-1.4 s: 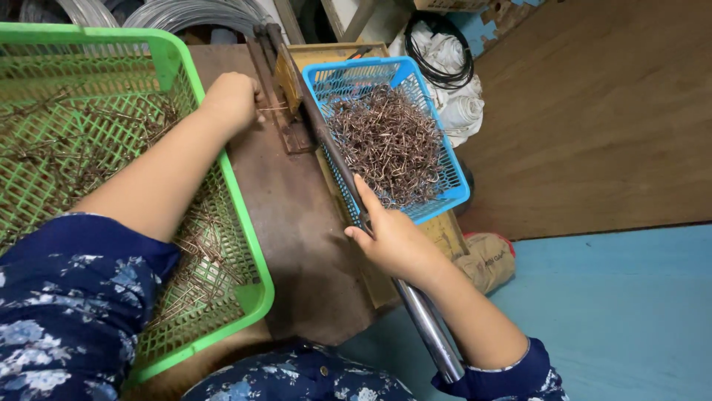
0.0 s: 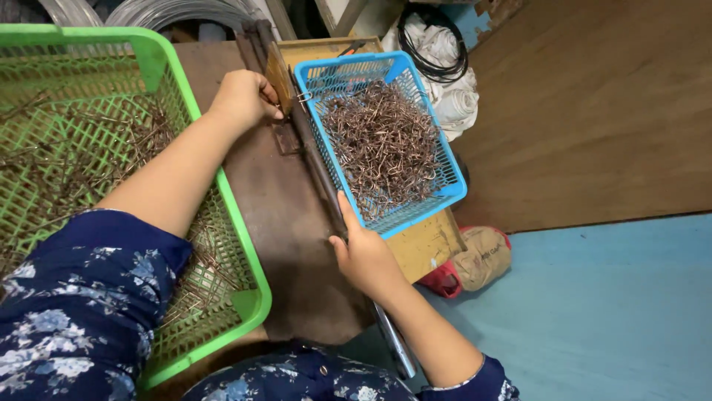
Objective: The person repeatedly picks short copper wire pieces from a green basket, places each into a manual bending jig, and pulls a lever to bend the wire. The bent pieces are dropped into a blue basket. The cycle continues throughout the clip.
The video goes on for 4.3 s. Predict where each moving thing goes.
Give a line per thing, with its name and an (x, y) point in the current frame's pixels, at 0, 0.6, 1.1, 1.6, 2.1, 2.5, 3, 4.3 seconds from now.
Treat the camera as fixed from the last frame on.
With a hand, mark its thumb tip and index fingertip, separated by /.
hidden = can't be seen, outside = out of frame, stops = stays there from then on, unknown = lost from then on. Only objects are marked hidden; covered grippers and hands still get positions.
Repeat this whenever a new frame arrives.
long metal bending lever: (337, 217) (343, 219) (340, 214) (340, 216) (340, 219) (334, 217) (378, 195) (336, 219)
left hand: (282, 123)/(277, 104) (391, 186)/(379, 149) (384, 185)/(380, 151) (377, 184)/(378, 155) (379, 187)/(380, 155) (271, 118)/(257, 81) (273, 111)/(274, 112) (285, 133)/(251, 85)
right hand: (334, 242)/(343, 193) (333, 247)/(346, 210) (335, 239)/(348, 211) (332, 237)/(346, 217) (329, 239)/(344, 215) (330, 248)/(339, 203) (372, 216)/(374, 155) (325, 246)/(340, 198)

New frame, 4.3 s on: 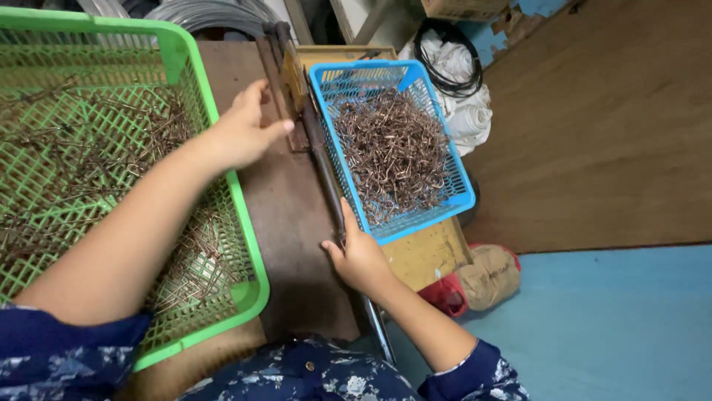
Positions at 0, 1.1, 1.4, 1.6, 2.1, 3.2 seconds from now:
long metal bending lever: (338, 219) (345, 197) (343, 195) (342, 196) (340, 195) (341, 201)
small bunch of copper wire pieces: hidden hidden hidden (162, 145) (159, 144) (154, 129)
left hand: (293, 127)/(263, 80) (205, 201)/(173, 146) (187, 199)/(166, 148) (171, 196)/(170, 158) (172, 152)/(166, 141) (160, 136)/(159, 109)
right hand: (325, 245)/(344, 199) (334, 226)/(351, 185) (333, 227)/(349, 186) (333, 227)/(349, 188) (332, 230)/(349, 192) (330, 233)/(350, 196)

